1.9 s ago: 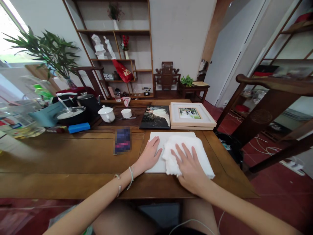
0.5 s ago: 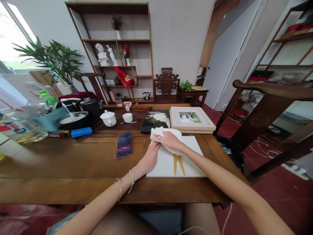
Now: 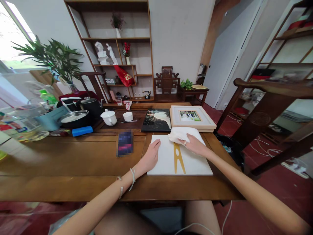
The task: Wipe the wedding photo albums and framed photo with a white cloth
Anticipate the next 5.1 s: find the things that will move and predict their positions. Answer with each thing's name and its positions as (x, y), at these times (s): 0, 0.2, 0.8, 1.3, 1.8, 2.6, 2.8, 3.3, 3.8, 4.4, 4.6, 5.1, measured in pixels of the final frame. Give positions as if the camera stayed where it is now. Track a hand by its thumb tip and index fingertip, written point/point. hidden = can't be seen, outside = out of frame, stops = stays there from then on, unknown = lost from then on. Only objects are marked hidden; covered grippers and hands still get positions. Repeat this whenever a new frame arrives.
white cloth: (185, 136) (195, 141) (188, 144) (189, 153) (192, 153) (185, 146) (187, 163) (179, 139) (189, 141) (186, 144) (187, 146) (185, 151)
right hand: (180, 138)/(181, 138) (190, 147)/(189, 143) (187, 155)/(180, 141) (192, 167)/(183, 153) (190, 167)/(181, 152) (179, 157)/(177, 148) (179, 178)/(170, 159) (170, 145)/(170, 140) (184, 150)/(182, 144) (182, 156)/(177, 140) (180, 156)/(178, 148) (181, 164)/(175, 148)

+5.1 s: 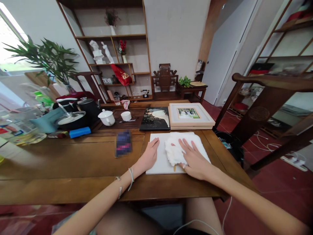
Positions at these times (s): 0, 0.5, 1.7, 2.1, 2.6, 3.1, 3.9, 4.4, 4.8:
white cloth: (184, 149) (187, 160) (175, 142) (176, 158) (172, 132) (169, 132) (200, 154) (182, 136) (179, 138)
right hand: (180, 162)/(174, 146) (180, 178)/(171, 157) (166, 155)/(162, 140) (171, 175)/(162, 157) (164, 137)/(165, 136) (161, 135)/(164, 136) (195, 162)/(190, 154) (172, 134)/(174, 138) (173, 148)/(170, 137)

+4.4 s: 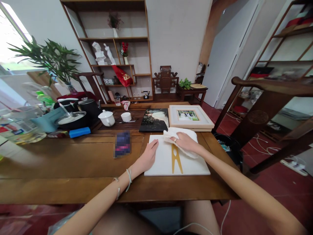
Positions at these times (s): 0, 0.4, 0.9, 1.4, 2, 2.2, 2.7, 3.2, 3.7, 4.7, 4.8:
white cloth: (181, 138) (178, 140) (183, 165) (181, 143) (182, 143) (182, 140) (188, 156) (189, 144) (190, 148) (181, 142) (180, 142)
right hand: (171, 136)/(173, 140) (172, 150)/(170, 139) (187, 181)/(174, 167) (178, 155)/(171, 142) (181, 155)/(173, 140) (179, 151)/(173, 138) (190, 171)/(176, 153) (187, 156)/(180, 142) (187, 160)/(182, 147) (175, 153)/(170, 141) (174, 154)/(168, 141)

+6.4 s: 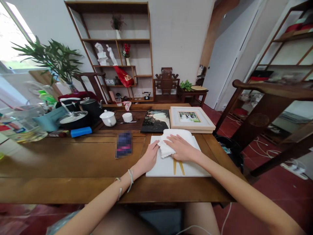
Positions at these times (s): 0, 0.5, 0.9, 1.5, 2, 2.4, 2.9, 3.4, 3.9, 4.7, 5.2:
white cloth: (175, 142) (194, 141) (172, 136) (177, 141) (175, 151) (178, 163) (178, 142) (183, 168) (179, 139) (188, 145) (186, 171)
right hand: (174, 154)/(165, 142) (193, 146)/(186, 139) (168, 139)/(164, 138) (172, 153)/(166, 139) (168, 167)/(162, 149) (168, 176)/(161, 157) (176, 153)/(166, 140) (183, 185)/(165, 166) (179, 149)/(172, 138) (185, 156)/(178, 144) (190, 189)/(170, 165)

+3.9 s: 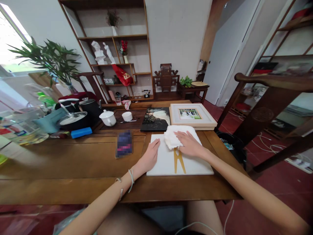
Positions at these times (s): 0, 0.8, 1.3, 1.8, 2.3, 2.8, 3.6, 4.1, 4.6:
white cloth: (180, 137) (189, 143) (187, 170) (187, 166) (188, 163) (187, 141) (180, 143) (175, 152) (174, 171)
right hand: (180, 147)/(173, 136) (186, 154)/(179, 141) (192, 188)/(170, 163) unknown

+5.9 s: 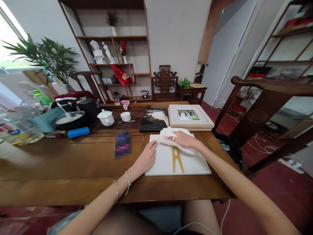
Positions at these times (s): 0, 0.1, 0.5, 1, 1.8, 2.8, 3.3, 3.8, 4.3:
white cloth: (175, 139) (179, 139) (194, 149) (187, 144) (184, 157) (182, 150) (184, 145) (186, 140) (188, 155)
right hand: (169, 137)/(169, 139) (174, 138)/(173, 138) (189, 154)/(187, 145) (181, 147)/(176, 140) (192, 172)/(180, 162) (187, 163)/(176, 148) (184, 160)/(177, 144) (185, 152)/(180, 139) (186, 169)/(180, 152)

